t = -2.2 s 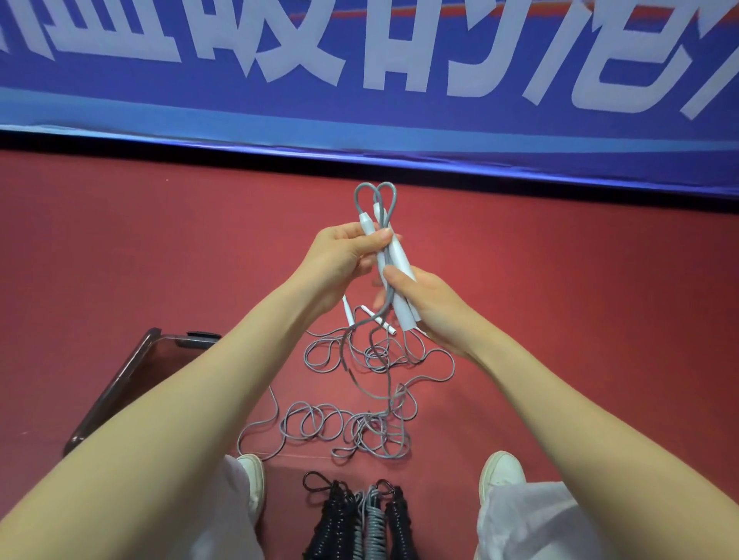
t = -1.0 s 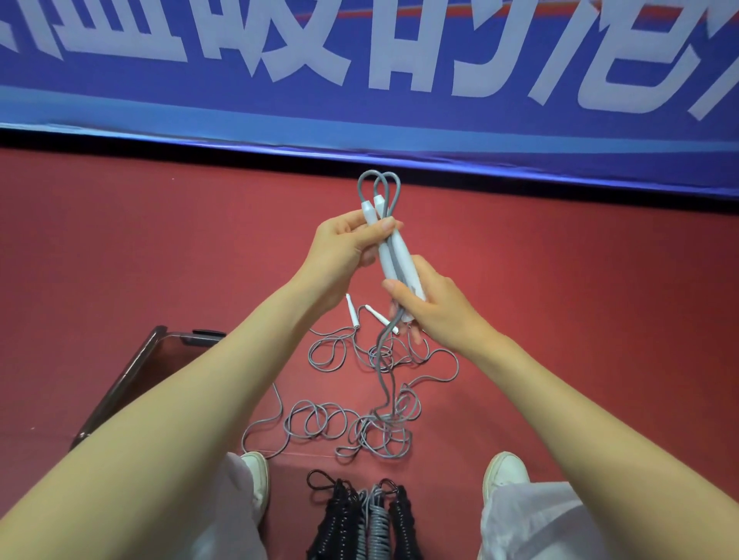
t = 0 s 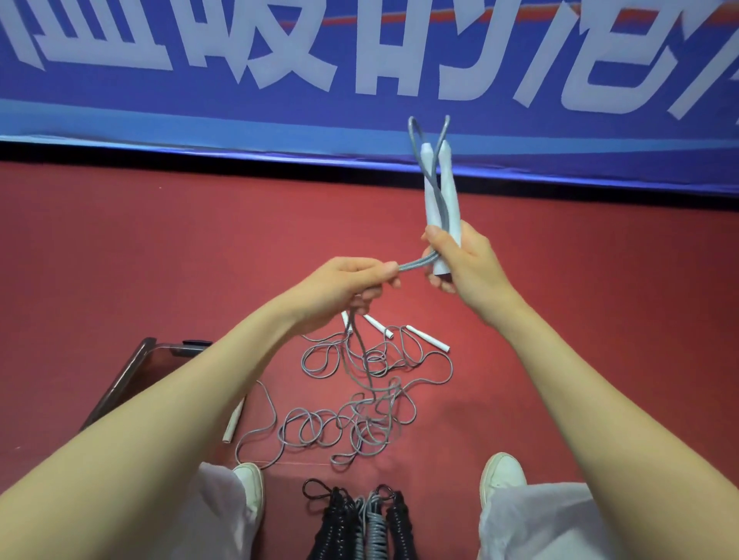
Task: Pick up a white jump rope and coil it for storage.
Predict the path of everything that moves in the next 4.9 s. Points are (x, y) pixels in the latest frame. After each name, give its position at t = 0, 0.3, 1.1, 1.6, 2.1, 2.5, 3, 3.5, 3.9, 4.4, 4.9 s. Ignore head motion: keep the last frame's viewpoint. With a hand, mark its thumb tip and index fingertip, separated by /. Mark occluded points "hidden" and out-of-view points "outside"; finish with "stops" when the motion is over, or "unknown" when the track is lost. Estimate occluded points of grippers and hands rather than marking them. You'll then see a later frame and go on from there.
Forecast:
white-handled jump rope with gray cord: (441, 214) (360, 295) (405, 252) (417, 234) (404, 236) (404, 239) (366, 362) (411, 252) (412, 243) (409, 242) (367, 355)
left hand: (397, 267)/(396, 292) (373, 327)/(364, 320) (408, 286)/(409, 298) (408, 278)/(391, 284) (400, 277)/(410, 264) (402, 276)/(407, 266) (365, 316)/(367, 318) (399, 304)/(406, 310) (389, 282)/(397, 286) (394, 288)/(384, 304) (366, 321)/(369, 324)
right hand: (426, 229)/(425, 240) (368, 327)/(378, 314) (416, 279)/(430, 239) (416, 264)/(430, 246) (398, 283)/(401, 258) (415, 233)/(404, 249) (366, 379)/(390, 359) (405, 275)/(422, 261) (400, 270)/(409, 258) (423, 230)/(402, 268) (373, 366)/(388, 365)

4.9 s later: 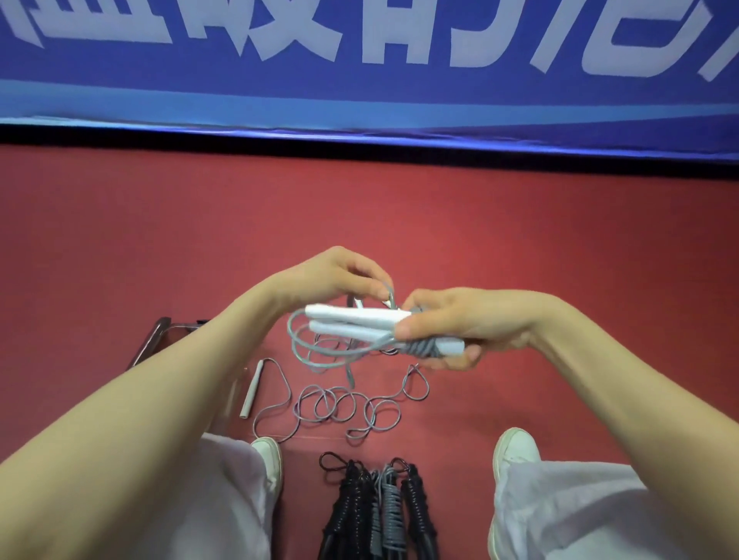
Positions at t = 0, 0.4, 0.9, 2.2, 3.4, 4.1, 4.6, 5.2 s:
white-handled jump rope with gray cord: (385, 330) (432, 264) (453, 211) (431, 251) (431, 227) (398, 336) (439, 228) (422, 233)
left hand: (382, 296)/(385, 299) (421, 275)/(416, 275) (418, 238)/(428, 263) (408, 257)/(404, 267) (406, 250)/(427, 247) (385, 287)/(388, 291) (404, 265)/(399, 275) (401, 261)/(397, 258)
right hand: (393, 340)/(407, 340) (437, 276)/(451, 257) (441, 233)/(464, 221) (433, 266)/(436, 236) (438, 209)/(420, 237) (385, 333)/(401, 341) (423, 238)/(443, 209) (402, 255)/(421, 232)

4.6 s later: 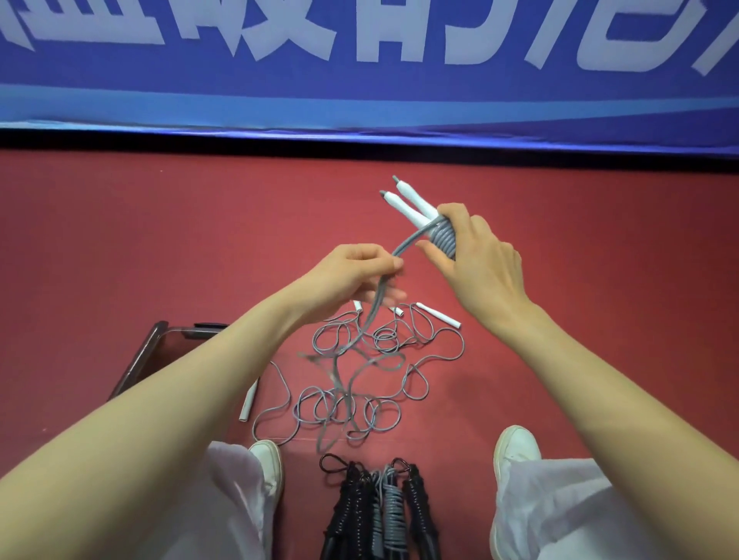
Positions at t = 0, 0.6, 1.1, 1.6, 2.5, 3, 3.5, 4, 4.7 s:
white-handled jump rope with gray cord: (435, 227) (418, 233) (422, 251) (423, 281) (418, 239) (426, 240) (447, 236) (416, 289) (422, 247)
left hand: (401, 265)/(397, 275) (398, 262)/(394, 258) (382, 278)/(382, 290) (404, 283)/(399, 288) (406, 252)/(408, 243) (411, 250)/(413, 245) (380, 269)/(382, 291) (405, 281)/(400, 283) (400, 274)/(400, 276)
right hand: (420, 238)/(439, 208) (398, 256)/(418, 232) (423, 232)/(402, 274) (411, 288)/(415, 269) (408, 239)/(419, 237) (425, 207)/(422, 229) (449, 202)/(452, 224) (394, 300)/(410, 288) (403, 251)/(405, 237)

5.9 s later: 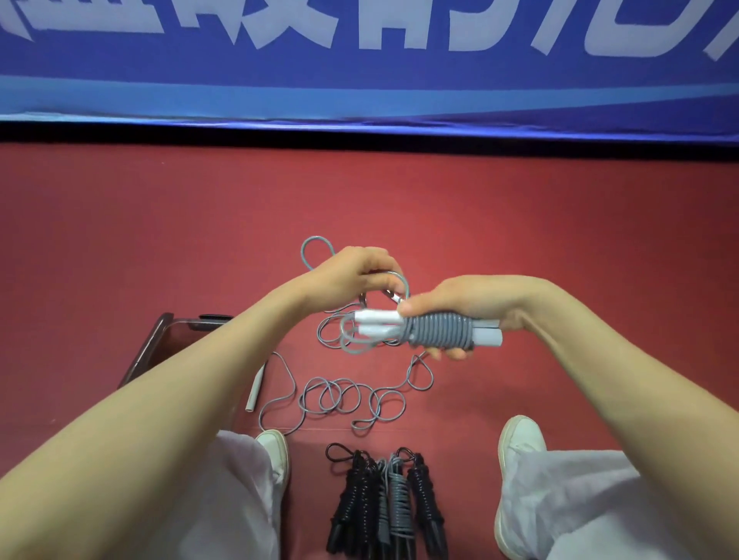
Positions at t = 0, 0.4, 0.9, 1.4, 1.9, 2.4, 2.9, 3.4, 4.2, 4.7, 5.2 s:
white-handled jump rope with gray cord: (430, 329) (438, 269) (467, 222) (467, 242) (457, 231) (453, 232) (468, 234) (488, 247) (449, 228) (458, 227) (478, 225)
left hand: (398, 286)/(403, 292) (403, 262)/(414, 265) (406, 269)/(406, 231) (402, 277)/(403, 250) (401, 277)/(397, 278) (411, 259)/(413, 255) (376, 302)/(355, 312) (394, 296)/(380, 298) (429, 275)/(399, 238) (404, 242)/(402, 252) (369, 322)/(344, 314)
right hand: (394, 314)/(408, 347) (424, 272)/(431, 272) (451, 224)/(464, 210) (458, 245)/(470, 232) (439, 232)/(454, 220) (438, 231)/(449, 235) (454, 219)/(464, 228) (472, 227)/(484, 238) (432, 230)/(439, 220) (441, 209)/(452, 216) (468, 200)/(475, 207)

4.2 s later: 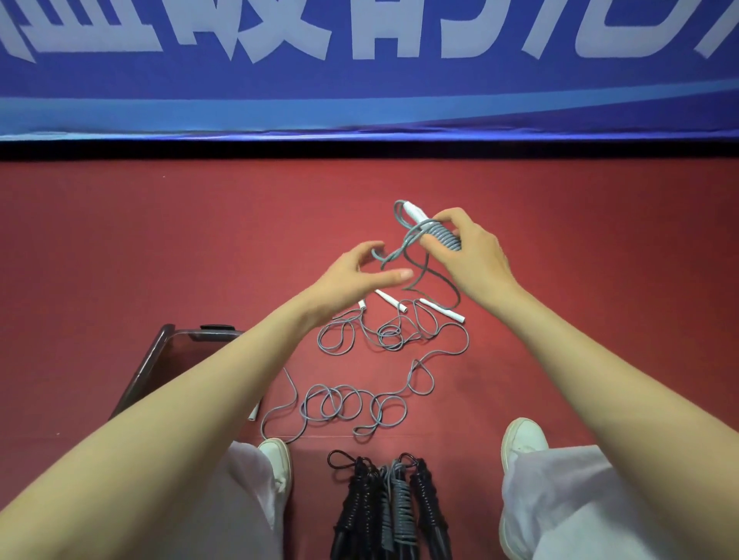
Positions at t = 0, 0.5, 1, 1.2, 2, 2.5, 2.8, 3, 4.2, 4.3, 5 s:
white-handled jump rope with gray cord: (439, 233) (448, 232) (468, 229) (440, 228) (429, 249) (419, 319) (429, 248) (444, 224) (423, 292) (428, 275) (423, 265)
left hand: (420, 280)/(391, 244) (395, 248)/(394, 258) (364, 327)/(340, 320) (390, 337)/(362, 254) (394, 254)/(393, 283) (387, 309)/(383, 313) (412, 257)/(397, 249) (410, 229)/(412, 260) (392, 294)/(409, 277) (408, 273)/(406, 262) (406, 252)/(402, 260)
right hand: (422, 235)/(430, 226) (431, 215)/(442, 221) (456, 205)/(464, 211) (423, 233)/(428, 221) (415, 228)/(406, 217) (384, 326)/(390, 294) (409, 252)/(437, 198) (421, 228)/(456, 171) (404, 307)/(417, 244) (408, 286)/(430, 225) (406, 267)/(420, 202)

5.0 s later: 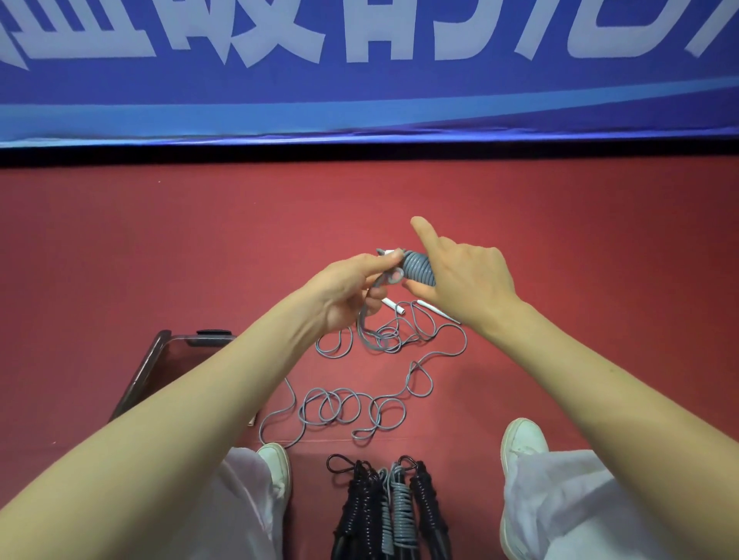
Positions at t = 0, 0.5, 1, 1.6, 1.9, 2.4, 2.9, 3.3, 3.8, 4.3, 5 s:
white-handled jump rope with gray cord: (418, 268) (436, 231) (441, 228) (445, 229) (440, 241) (422, 254) (442, 250) (448, 310) (446, 238) (430, 243) (405, 259)
left hand: (401, 256)/(397, 264) (395, 243)/(403, 247) (386, 247)/(392, 248) (404, 240)/(398, 248) (387, 248)/(387, 246) (403, 259)/(406, 268) (400, 256)/(389, 286) (388, 298)/(393, 291) (402, 251)/(407, 249) (394, 251)/(397, 256) (382, 229)/(372, 218)
right hand: (401, 270)/(414, 205) (417, 240)/(449, 184) (421, 236)/(457, 188) (433, 231)/(434, 188) (429, 245)/(427, 214) (409, 260)/(410, 210) (424, 227)/(427, 222) (420, 319)/(433, 301) (426, 247)/(457, 231) (411, 251)/(401, 210) (397, 227)/(387, 213)

